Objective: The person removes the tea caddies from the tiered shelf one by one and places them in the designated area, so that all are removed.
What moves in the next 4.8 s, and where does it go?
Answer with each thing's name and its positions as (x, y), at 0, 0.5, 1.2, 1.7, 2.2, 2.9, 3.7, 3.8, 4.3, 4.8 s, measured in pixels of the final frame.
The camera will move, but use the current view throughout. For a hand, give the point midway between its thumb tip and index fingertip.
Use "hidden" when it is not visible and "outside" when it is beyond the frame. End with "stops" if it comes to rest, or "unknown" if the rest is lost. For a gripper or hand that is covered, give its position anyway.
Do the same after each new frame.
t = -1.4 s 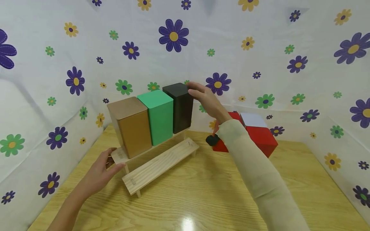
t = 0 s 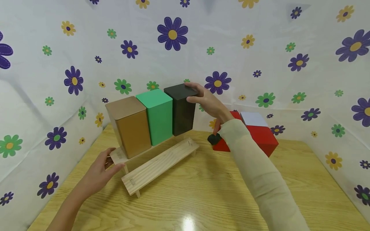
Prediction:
black tea caddy: (182, 108) (182, 110) (190, 114) (206, 124) (223, 132) (238, 139) (238, 144) (238, 144) (239, 147) (238, 149)
right hand: (188, 92) (188, 94) (198, 97) (215, 106) (231, 115) (243, 124) (241, 128) (241, 129) (239, 134) (241, 137)

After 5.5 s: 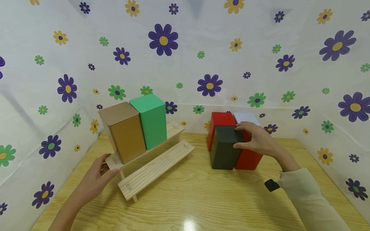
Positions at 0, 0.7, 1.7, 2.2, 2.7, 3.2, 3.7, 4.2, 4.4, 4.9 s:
black tea caddy: (227, 147) (223, 155) stops
right hand: (234, 137) (225, 127) (200, 119) (190, 114) (180, 110) (175, 103) (165, 102) (159, 101) (157, 101) (160, 102)

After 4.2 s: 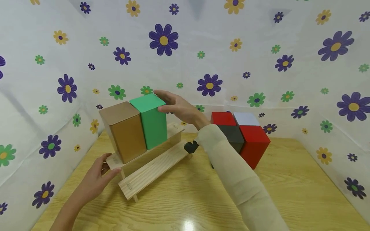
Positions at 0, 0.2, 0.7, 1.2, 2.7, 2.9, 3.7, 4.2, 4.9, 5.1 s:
green tea caddy: (151, 121) (151, 120) (153, 121) (160, 123) (194, 139) (199, 144) (226, 159) (245, 165) (265, 165) (267, 167)
right hand: (159, 100) (157, 101) (160, 102) (168, 105) (201, 121) (207, 126) (235, 141) (255, 148) (278, 149) (280, 151)

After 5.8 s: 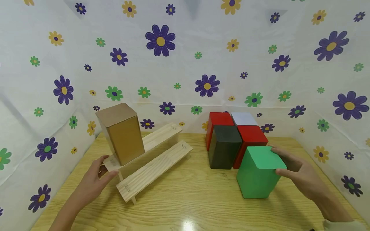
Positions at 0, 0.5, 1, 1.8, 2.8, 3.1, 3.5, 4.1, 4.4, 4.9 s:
green tea caddy: (260, 171) (257, 168) (254, 166) (263, 163) stops
right hand: (272, 157) (271, 155) (269, 152) (273, 144) (228, 134) (215, 131) (195, 126) (174, 119) (162, 116) (147, 111)

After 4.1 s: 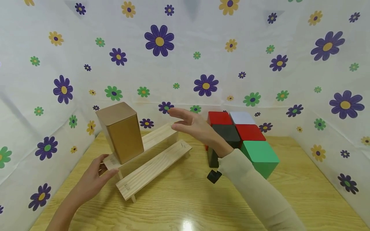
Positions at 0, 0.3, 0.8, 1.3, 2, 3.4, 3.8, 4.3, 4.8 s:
gold tea caddy: (121, 132) (121, 132) (121, 132) (121, 132) (123, 132) (172, 144) (184, 152) (205, 156) (223, 158)
right hand: (173, 118) (161, 115) (146, 111) (135, 110) (130, 112) (179, 125) (191, 133) (213, 139) (231, 141)

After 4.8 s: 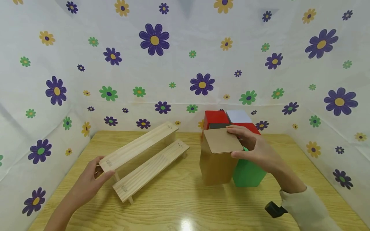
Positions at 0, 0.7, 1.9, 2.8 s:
gold tea caddy: (220, 157) (228, 157) (227, 161) (226, 164)
right hand: (228, 140) (234, 142) (233, 148) (234, 154)

